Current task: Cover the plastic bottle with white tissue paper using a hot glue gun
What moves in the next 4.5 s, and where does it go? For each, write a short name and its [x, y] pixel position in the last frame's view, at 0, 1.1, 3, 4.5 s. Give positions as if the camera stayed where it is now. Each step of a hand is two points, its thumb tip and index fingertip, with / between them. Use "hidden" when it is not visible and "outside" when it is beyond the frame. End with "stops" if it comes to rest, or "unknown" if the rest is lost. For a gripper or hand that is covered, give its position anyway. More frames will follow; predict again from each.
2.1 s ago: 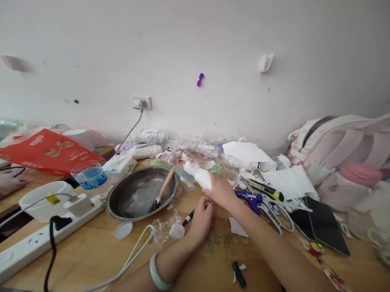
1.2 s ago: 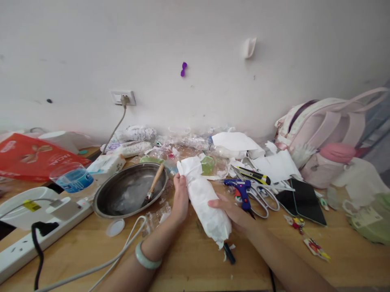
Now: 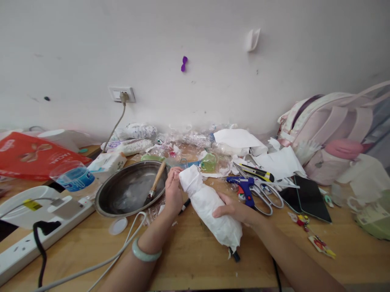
tissue-wrapped plastic bottle: [211, 208] [213, 205] hidden [211, 197]
left hand: [180, 169]/[183, 175] [172, 166]/[187, 166] unknown
right hand: [213, 214]/[204, 194] [220, 209]/[207, 198] [219, 187]/[214, 183] [229, 157]/[225, 153]

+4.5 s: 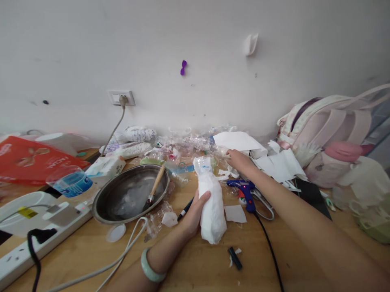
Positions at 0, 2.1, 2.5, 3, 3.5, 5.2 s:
tissue-wrapped plastic bottle: [211, 202] [210, 201] [210, 201] [210, 201] [210, 202] [206, 220]
white tissue sheet: hidden [237, 158] [233, 165] [228, 162] [234, 146] [195, 184]
right hand: [228, 160]/[225, 156] [246, 158]/[245, 164] [240, 167]/[239, 168] [230, 161]/[231, 165] [242, 137]/[236, 139] unknown

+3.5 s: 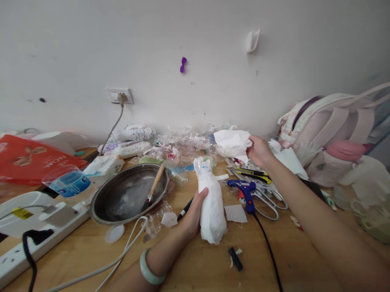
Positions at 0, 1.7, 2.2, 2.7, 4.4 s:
tissue-wrapped plastic bottle: [211, 202] [207, 222] stops
white tissue sheet: [235, 145] [195, 183] [201, 189] [202, 192] [214, 200]
left hand: [206, 187]/[211, 185] [196, 181]/[194, 179] [196, 178]/[192, 178] [197, 179]/[193, 178] [211, 194]/[209, 182]

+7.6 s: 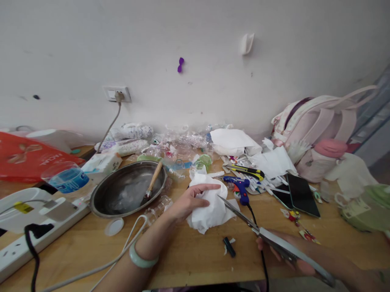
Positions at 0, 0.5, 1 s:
white tissue sheet: [213, 207] [211, 219] [209, 222]
left hand: [211, 207]/[219, 188] [207, 220]/[223, 203] [206, 225]/[223, 208]

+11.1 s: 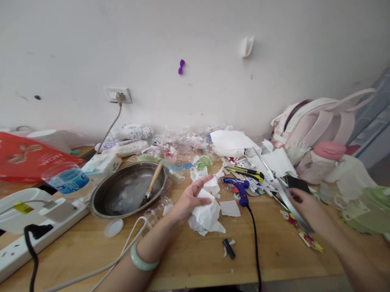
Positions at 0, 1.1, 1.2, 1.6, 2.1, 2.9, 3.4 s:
tissue-wrapped plastic bottle: [200, 188] [200, 188] [200, 188] [200, 188] [200, 188] [203, 205] [207, 218]
white tissue sheet: [208, 213] [207, 215] [205, 213] [200, 190] [205, 180] [215, 177] [221, 175]
narrow white tissue strip: [218, 175] [231, 173] [248, 160] hidden hidden hidden hidden
left hand: [213, 201]/[213, 176] [212, 202]/[214, 179] [212, 200]/[213, 178] [202, 182]/[194, 170] [201, 183]/[192, 178] [201, 180]/[199, 177] [209, 189]/[210, 180]

